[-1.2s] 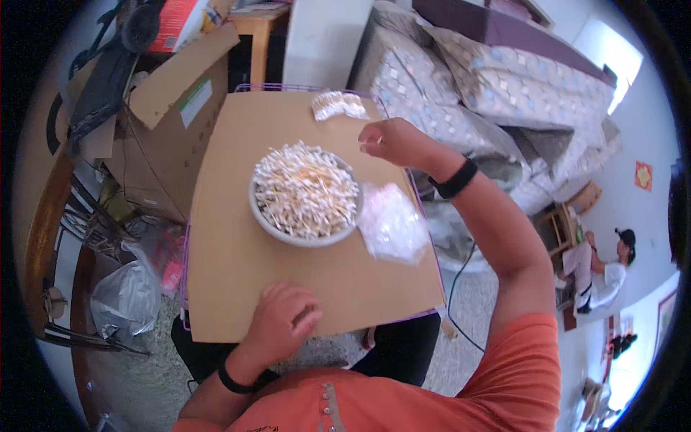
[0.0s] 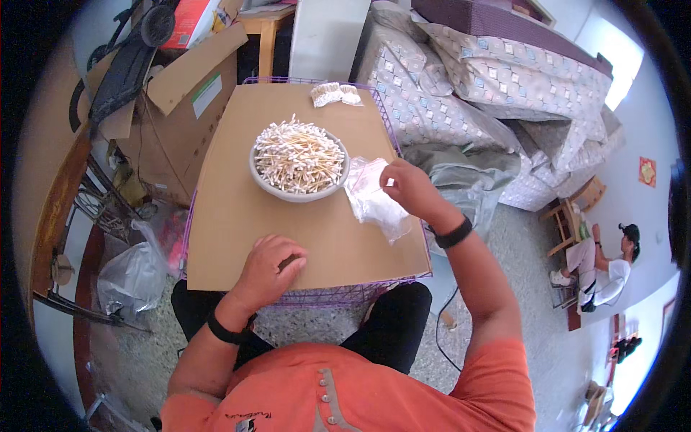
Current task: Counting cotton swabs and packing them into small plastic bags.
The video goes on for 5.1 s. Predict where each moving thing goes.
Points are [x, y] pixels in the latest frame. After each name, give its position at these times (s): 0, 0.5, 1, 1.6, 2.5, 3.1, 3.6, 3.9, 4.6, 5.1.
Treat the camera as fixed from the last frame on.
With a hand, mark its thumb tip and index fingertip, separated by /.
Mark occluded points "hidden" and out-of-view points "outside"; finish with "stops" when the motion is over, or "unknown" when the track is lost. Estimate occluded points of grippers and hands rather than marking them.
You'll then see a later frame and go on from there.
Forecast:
small clear plastic bag: [375, 186] [305, 251] [290, 247] [310, 227] [311, 233] [326, 224] [327, 225] [324, 225] [320, 224] [324, 228]
left hand: [301, 261]/[300, 255] [297, 268]/[302, 240] [276, 229]/[281, 228] [308, 250]/[306, 239] [321, 242]/[313, 232] [311, 237]/[309, 231] [309, 240]/[312, 230] [307, 239]/[312, 229] [312, 239]/[314, 237] [320, 244]/[314, 240]
right hand: [387, 188]/[388, 185] [326, 247]/[325, 237] [310, 236]/[312, 231] [321, 230]/[325, 227] [320, 242]/[320, 232] [323, 245]/[322, 238] [321, 248]/[319, 239] [321, 248]/[320, 238] [320, 246]/[323, 241] [328, 239]/[326, 241]

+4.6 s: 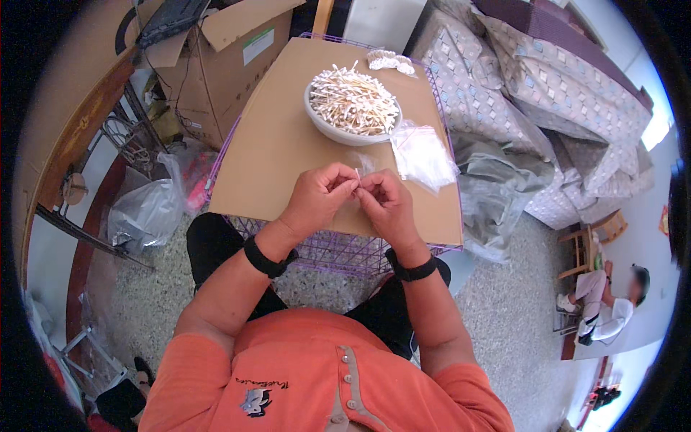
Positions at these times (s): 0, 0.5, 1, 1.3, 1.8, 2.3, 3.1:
small clear plastic bag: [363, 168] [366, 173] [365, 175] [361, 172] [362, 175] [361, 178] [338, 173]
left hand: [352, 182]/[355, 181] [359, 188]/[354, 184] [358, 189]/[349, 189] [357, 188]/[348, 190] [352, 189]/[348, 191] [342, 181]/[339, 181] [300, 168]/[295, 144]
right hand: [358, 191]/[362, 187] [368, 185]/[365, 187] [367, 184]/[366, 189] [365, 186]/[364, 187] [367, 185]/[366, 190] [377, 182]/[379, 182] [373, 175]/[360, 157]

